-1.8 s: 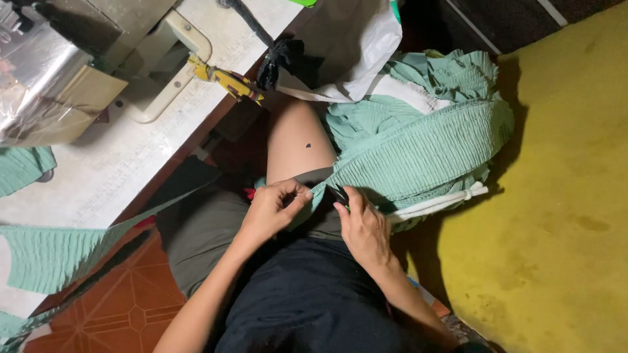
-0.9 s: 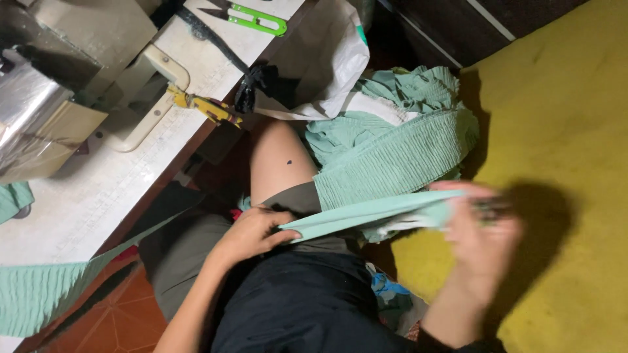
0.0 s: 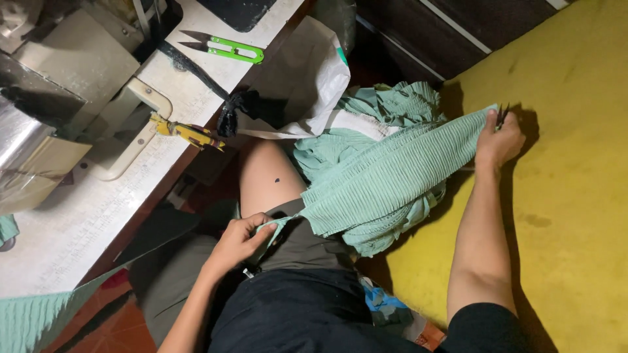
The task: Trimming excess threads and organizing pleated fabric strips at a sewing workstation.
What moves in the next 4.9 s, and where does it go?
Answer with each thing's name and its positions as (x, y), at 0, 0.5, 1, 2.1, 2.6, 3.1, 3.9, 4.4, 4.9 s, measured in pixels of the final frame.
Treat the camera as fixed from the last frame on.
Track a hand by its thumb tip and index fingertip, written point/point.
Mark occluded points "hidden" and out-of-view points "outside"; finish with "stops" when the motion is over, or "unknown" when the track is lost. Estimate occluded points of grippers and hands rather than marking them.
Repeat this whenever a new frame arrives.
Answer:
green thread snips: (500, 119) (508, 108) (496, 120) (321, 230) (532, 212) (613, 149) (486, 120) (309, 219) (309, 221)
mint pleated fabric strip: (397, 175) (398, 171) (380, 173) (380, 173) (380, 173) (380, 173) hidden hidden hidden
mint pleated fabric strip: (267, 235) (261, 240) (278, 228) (279, 250) (362, 218) (438, 207) (375, 172) stops
mint pleated fabric strip: (39, 319) (39, 319) (39, 319) (39, 319) (39, 319) (117, 296) (122, 286) stops
left hand: (274, 225)/(268, 239) (265, 232)/(263, 245) (278, 226)/(272, 232) (288, 235)/(286, 244) (265, 256)/(241, 252) (253, 261)/(248, 269) (271, 225)/(264, 237) (273, 228)/(274, 232) (271, 229)/(272, 234)
right hand: (494, 109)/(497, 124) (502, 97)/(508, 112) (478, 112)/(513, 109) (299, 240)/(296, 215) (492, 208)/(510, 201) (616, 129)/(613, 128) (463, 118)/(497, 108) (305, 226)/(310, 208) (303, 227)/(311, 212)

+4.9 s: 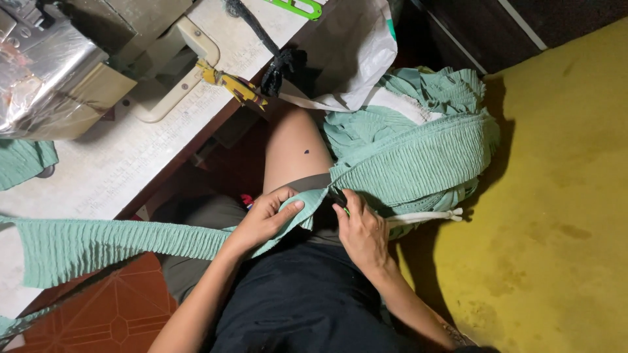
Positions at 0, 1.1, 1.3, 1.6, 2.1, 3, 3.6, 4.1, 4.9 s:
green thread snips: (341, 200) (383, 197) (368, 215) (465, 210) (497, 171) (538, 125) (331, 199) (358, 220) (580, 144)
mint pleated fabric strip: (157, 238) (165, 232) (182, 232) (222, 225) (308, 197) (419, 162) (419, 162) (419, 162) hidden
mint pleated fabric strip: hidden hidden hidden (31, 220) (141, 222) (152, 219) (154, 223) (164, 224) (450, 177)
left hand: (301, 203)/(301, 208) (300, 205)/(302, 212) (319, 214)/(323, 219) (289, 230)/(299, 211) (266, 275)/(260, 273) (291, 200)/(289, 204) (301, 204)/(301, 204) (330, 236)/(329, 233) (311, 215)/(301, 230)
right hand: (334, 205)/(343, 191) (354, 204)/(368, 179) (329, 225)/(330, 192) (434, 201)/(434, 203) unknown

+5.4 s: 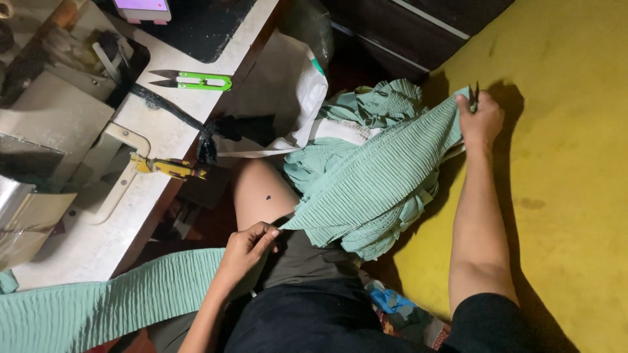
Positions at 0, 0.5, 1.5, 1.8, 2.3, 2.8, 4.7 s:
green thread snips: (473, 99) (463, 124) (308, 249) (453, 206) (566, 126) (465, 92) hidden
mint pleated fabric strip: (383, 176) (366, 178) (366, 178) (366, 178) (366, 178) hidden hidden
mint pleated fabric strip: (123, 299) (120, 302) (113, 305) (240, 261) (419, 214) (375, 179) (356, 185)
mint pleated fabric strip: hidden hidden hidden hidden (110, 317) (124, 300) (436, 274)
left hand: (276, 232)/(276, 242) (263, 232)/(261, 239) (278, 255)/(277, 259) (184, 295)/(187, 281) (251, 296)/(243, 303) (255, 241)/(246, 254) (241, 335)/(248, 329)
right hand: (459, 96)/(471, 103) (443, 119)/(468, 115) (282, 269)/(286, 230) (424, 200)/(419, 186) (557, 111)/(560, 119) (452, 91)/(471, 92) (626, 156)/(613, 163)

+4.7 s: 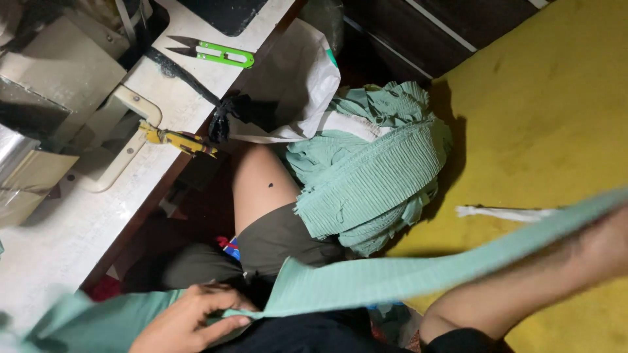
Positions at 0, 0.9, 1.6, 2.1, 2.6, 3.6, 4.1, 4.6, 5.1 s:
green thread snips: hidden (395, 188) (316, 236) (495, 232) (475, 202) (443, 154) (301, 221) (329, 240) (586, 256)
mint pleated fabric strip: (432, 275) (370, 177) (370, 177) (370, 177) (370, 177) hidden hidden hidden hidden
mint pleated fabric strip: (123, 316) (194, 262) (210, 240) (365, 234) (435, 219) (370, 181) stops
mint pleated fabric strip: hidden (31, 304) (31, 304) (31, 304) (94, 293) (96, 294) (92, 293) (125, 277) (431, 245)
left hand: (247, 317)/(252, 313) (278, 219)/(277, 217) (281, 222)/(283, 219) (295, 276)/(300, 253) (262, 278)/(257, 291) (277, 222)/(275, 230) (282, 226)/(281, 228) (296, 245)/(300, 218) (237, 281)/(242, 270)
right hand: (622, 178)/(608, 184) (379, 188)/(390, 170) (293, 242)/(304, 207) (461, 216)/(456, 211) (600, 141)/(613, 154) (430, 150)/(444, 141) (297, 227)/(298, 212) (299, 247)/(304, 240) (612, 251)/(604, 265)

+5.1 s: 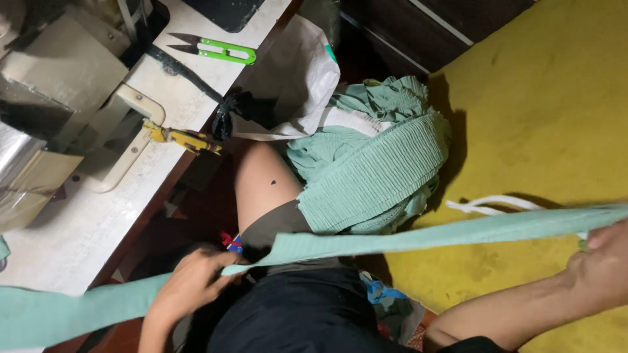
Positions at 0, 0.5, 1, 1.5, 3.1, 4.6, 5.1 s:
green thread snips: (584, 241) (528, 123) (503, 99) (471, 137) (620, 192) (298, 224) (366, 236)
mint pleated fabric strip: (432, 235) (399, 181) (387, 172) (373, 175) (373, 175) hidden hidden
mint pleated fabric strip: (93, 307) (113, 298) (151, 297) (130, 308) (425, 244) (374, 172) (374, 172)
mint pleated fabric strip: hidden hidden hidden hidden (170, 278) (280, 243) (313, 251)
left hand: (240, 276)/(244, 265) (257, 243)/(241, 261) (256, 238)/(255, 248) (268, 229)/(261, 237) (225, 292)/(215, 305) (270, 236)/(270, 244) (295, 269)/(295, 253)
right hand: (610, 236)/(602, 250) (518, 108)/(524, 108) (492, 90)/(494, 92) (460, 133)/(481, 125) (621, 141)/(617, 145) (296, 232)/(298, 215) (337, 243)/(343, 236)

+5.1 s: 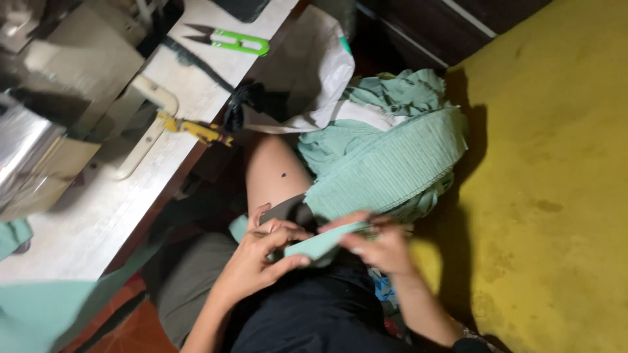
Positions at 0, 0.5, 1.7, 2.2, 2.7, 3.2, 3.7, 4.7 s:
green thread snips: (378, 230) hidden (314, 211) (448, 213) outside (489, 104) (339, 224) (326, 221)
mint pleated fabric strip: (324, 243) (459, 206) (388, 166) (388, 166) (388, 166) hidden hidden hidden
mint pleated fabric strip: (59, 309) (273, 266) (275, 244) (347, 234) (449, 204) (390, 176) (387, 166) (387, 166)
mint pleated fabric strip: hidden hidden (167, 227) (167, 227) (264, 261) (283, 247) (288, 245) (288, 249)
left hand: (305, 260)/(306, 245) (267, 252)/(265, 257) (283, 221)/(280, 233) (303, 257)/(290, 261) (263, 246)/(264, 253) (291, 231)/(293, 233) (294, 225)/(292, 226) (295, 227)/(293, 233)
right hand: (348, 236)/(354, 229) (627, 127)/(627, 128) (313, 220)/(314, 204) (422, 203)/(419, 215) outside (476, 101)/(499, 95) (331, 229)/(332, 211) (313, 231)/(319, 209)

